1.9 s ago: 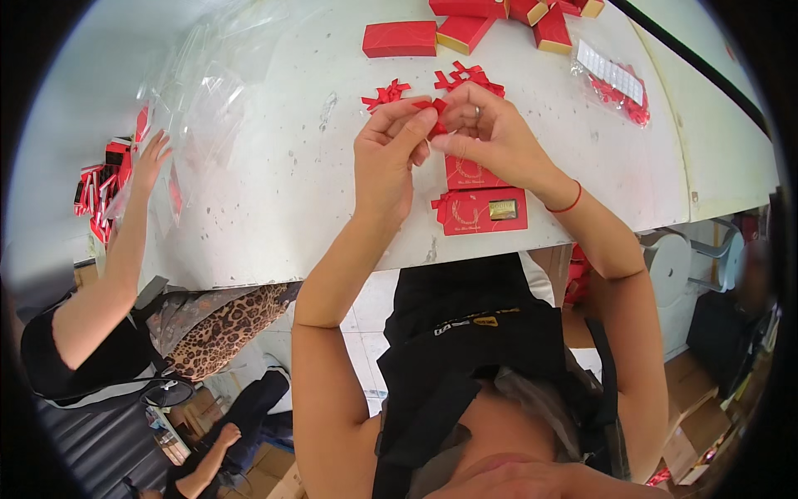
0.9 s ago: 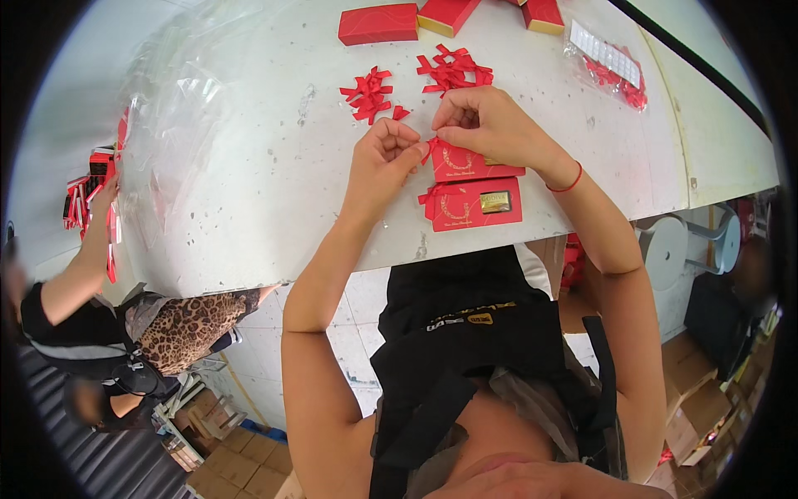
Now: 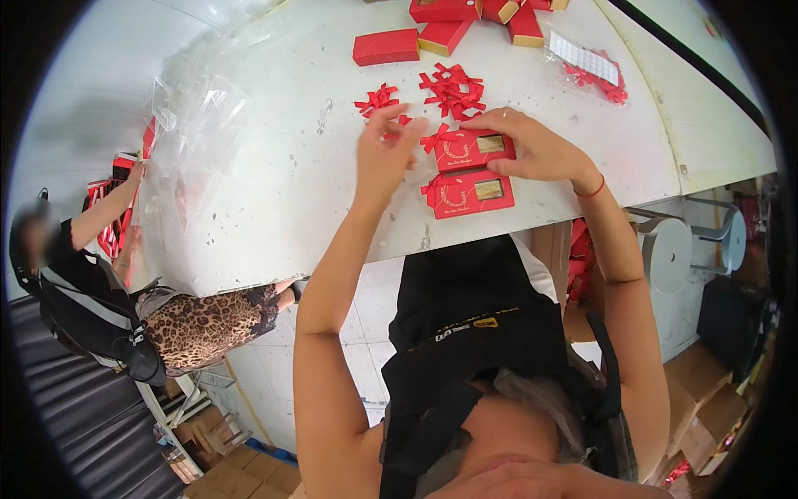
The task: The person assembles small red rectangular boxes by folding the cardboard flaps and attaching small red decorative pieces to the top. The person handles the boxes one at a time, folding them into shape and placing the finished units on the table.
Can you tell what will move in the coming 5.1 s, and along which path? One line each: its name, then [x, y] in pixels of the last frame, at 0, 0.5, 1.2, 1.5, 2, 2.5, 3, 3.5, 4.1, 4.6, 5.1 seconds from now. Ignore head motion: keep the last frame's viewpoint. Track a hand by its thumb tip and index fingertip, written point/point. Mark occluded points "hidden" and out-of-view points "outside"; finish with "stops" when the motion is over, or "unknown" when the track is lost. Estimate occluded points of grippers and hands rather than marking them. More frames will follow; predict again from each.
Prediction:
red gift box with gold window: [473, 195] [472, 213] hidden hidden hidden hidden hidden hidden hidden hidden hidden
red gift box with gold window: [475, 150] [466, 189] hidden hidden hidden hidden hidden hidden hidden hidden hidden
red gift box with blue window: [387, 47] [387, 47] [384, 45] [452, 189] [438, 182] [455, 182] [452, 182] [451, 183] [446, 182] stops
small red ribbon bow: [438, 137] [437, 175] hidden hidden hidden hidden hidden hidden hidden hidden hidden
left hand: [419, 122]/[409, 116] [465, 235]/[430, 170] [399, 36]/[391, 30] [461, 155]/[471, 159] [426, 186]/[408, 154] [422, 180]/[422, 169] [420, 172]/[419, 168] [414, 172]/[416, 167] [411, 169]/[413, 164] stops
right hand: [492, 173]/[468, 123] [482, 221]/[466, 167] [580, 215]/[585, 162] [467, 211]/[435, 157] [445, 221]/[445, 155] [464, 199]/[447, 160] [460, 196]/[445, 159] [459, 201]/[446, 159] [455, 195]/[446, 157] stops

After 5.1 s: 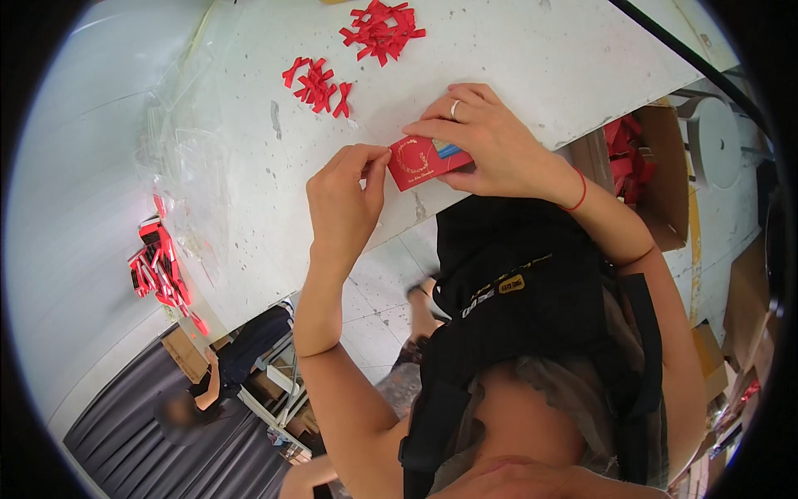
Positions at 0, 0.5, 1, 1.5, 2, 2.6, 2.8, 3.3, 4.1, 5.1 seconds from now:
small red ribbon bow: [342, 100] [342, 100] [342, 100] [342, 100] [342, 100] [342, 100] [342, 100] [342, 100] [353, 99] [399, 163]
left hand: [382, 156]/[382, 152] [388, 158]/[383, 157] [381, 175]/[367, 170] [385, 149]/[383, 152] [390, 156]/[384, 154] [388, 159]/[381, 157] [389, 158]/[384, 157] [386, 161]/[378, 160] [360, 104]/[352, 105] [400, 169]/[385, 157]
right hand: [445, 167]/[417, 134] [448, 167]/[412, 130] [445, 171]/[414, 135] [448, 166]/[416, 129] [449, 164]/[417, 129] [449, 166]/[413, 129] [447, 167]/[418, 128] [447, 168]/[414, 130] [369, 84]/[359, 80] [410, 149]/[414, 137]

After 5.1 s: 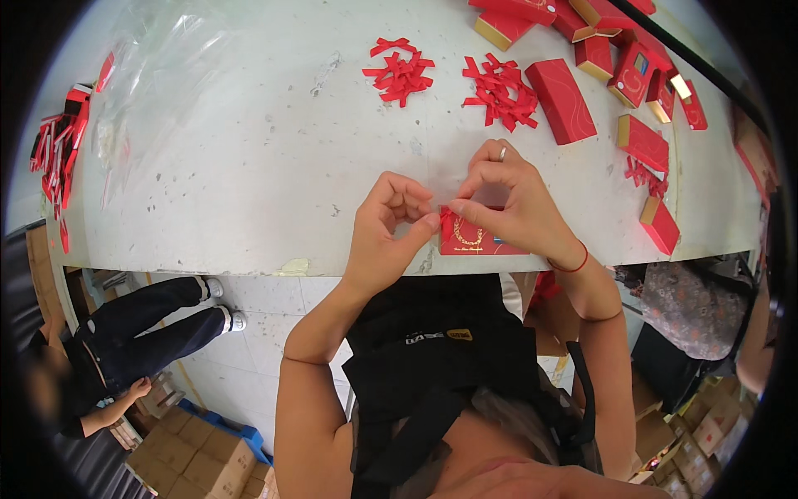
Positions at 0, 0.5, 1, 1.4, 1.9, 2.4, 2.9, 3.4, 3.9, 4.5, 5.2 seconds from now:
red gift box with blue window: [483, 231] [483, 231] [483, 234] [506, 240] [589, 322] hidden hidden hidden hidden hidden hidden
red gift box with gold window: [561, 101] [561, 101] [561, 101] [561, 101] [558, 104] [526, 202] [482, 213] [479, 217] [467, 220] [465, 217] [455, 216]
small red ribbon bow: [446, 217] [444, 215] [445, 213] [478, 205] [584, 297] hidden hidden hidden hidden hidden hidden
left hand: [433, 218]/[426, 199] [433, 218]/[429, 200] [436, 214]/[434, 210] [476, 174]/[470, 164] [557, 133]/[571, 86] [474, 155]/[519, 152] [444, 184]/[435, 180] [437, 193]/[434, 183] [433, 187]/[430, 182] [426, 188]/[432, 180] [419, 185]/[423, 178]
right hand: [459, 209]/[468, 200] [456, 214]/[465, 206] [485, 267]/[484, 206] [513, 252]/[515, 227] [578, 336]/[604, 321] [508, 245]/[558, 171] [483, 233]/[478, 192] [479, 232]/[475, 194] [471, 232]/[470, 198] [469, 230]/[470, 196] [466, 232]/[465, 193]

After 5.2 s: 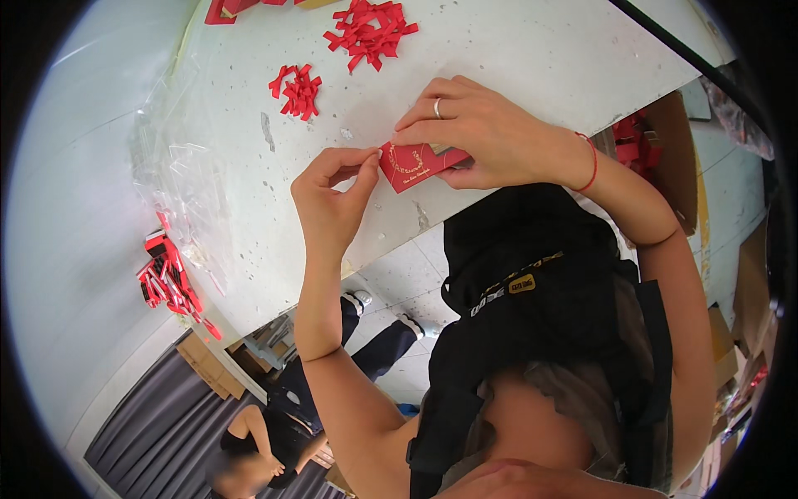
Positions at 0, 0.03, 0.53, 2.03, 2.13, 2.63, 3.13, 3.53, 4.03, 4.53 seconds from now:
red gift box with gold window: [421, 162] [422, 162] [425, 164] [423, 163] [424, 163] [425, 159] [430, 147] stops
small red ribbon bow: hidden hidden hidden hidden hidden hidden hidden [317, 94] [320, 136] [384, 143]
left hand: [372, 160]/[372, 152] [372, 160]/[372, 152] [375, 161]/[375, 153] [373, 159]/[372, 151] [375, 160]/[373, 153] [373, 163]/[367, 164] [332, 179]/[331, 177] [316, 94]/[320, 99] [299, 137]/[302, 137] [375, 144]/[352, 133]
right hand: [448, 166]/[402, 142] [448, 166]/[403, 142] [450, 168]/[405, 143] [446, 164]/[405, 141] [444, 165]/[408, 142] [449, 166]/[403, 141] [448, 165]/[403, 123] [429, 121]/[405, 81] [331, 136]/[327, 124] [379, 132]/[387, 123]

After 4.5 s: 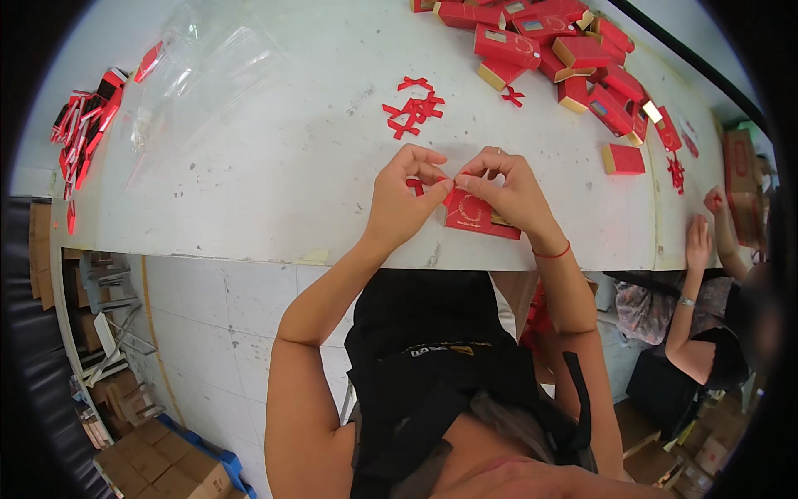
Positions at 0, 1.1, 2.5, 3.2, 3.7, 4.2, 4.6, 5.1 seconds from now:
red gift box with gold window: [623, 158] [623, 158] [616, 181] [506, 200] [500, 202] [494, 198] stops
left hand: [449, 185]/[440, 164] [445, 195]/[437, 178] [608, 169]/[604, 164] [470, 191]/[471, 180] [466, 184]/[467, 175] [459, 180]/[459, 175] [452, 181]/[450, 177] [435, 181]/[431, 180]
right hand: [461, 180]/[464, 180] [460, 193]/[470, 187] [595, 287]/[635, 263] [501, 220]/[514, 172] [487, 222]/[498, 181] [482, 215]/[495, 177] stops

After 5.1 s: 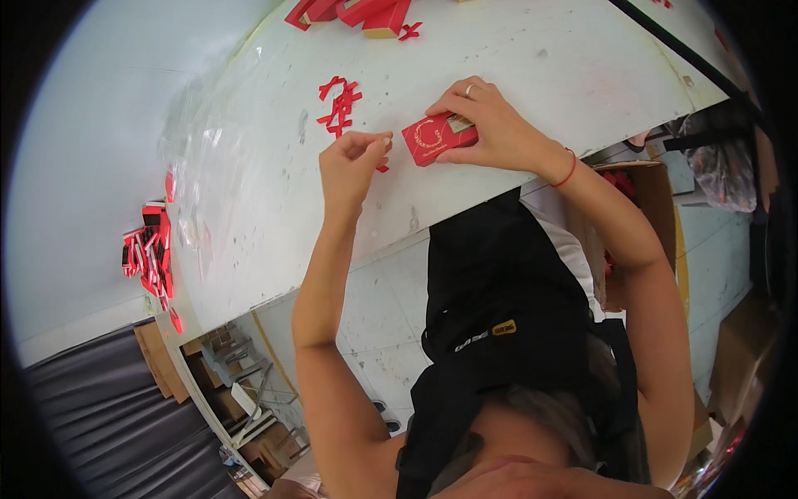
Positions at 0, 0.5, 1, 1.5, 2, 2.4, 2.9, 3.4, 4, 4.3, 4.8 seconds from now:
red gift box with gold window: [439, 137] [439, 137] [441, 143] [441, 143] [520, 148] [636, 232] hidden hidden hidden hidden hidden
red gift box with blue window: [387, 17] [387, 17] [387, 17] [387, 17] [387, 17] [390, 4] [417, 149] [441, 145] [441, 162] stops
small red ribbon bow: [382, 166] [377, 158] [413, 139] [414, 139] [490, 137] hidden hidden hidden hidden hidden hidden
left hand: [385, 153]/[385, 153] [373, 163]/[366, 161] [409, 144]/[400, 138] [414, 136]/[410, 135] [432, 82]/[428, 90] [401, 16]/[365, 17] [387, 148]/[408, 150] [422, 159]/[400, 141] [407, 154]/[401, 144] [411, 153]/[406, 141] [409, 152]/[405, 137]
right hand: [446, 158]/[433, 117] [435, 144]/[431, 104] [410, 128]/[411, 127] [415, 126]/[415, 114] [534, 178]/[518, 126] [624, 166]/[621, 120] [440, 155]/[422, 90] [434, 134]/[423, 107] [426, 153]/[418, 132] [430, 149]/[423, 129] [432, 146]/[421, 134]

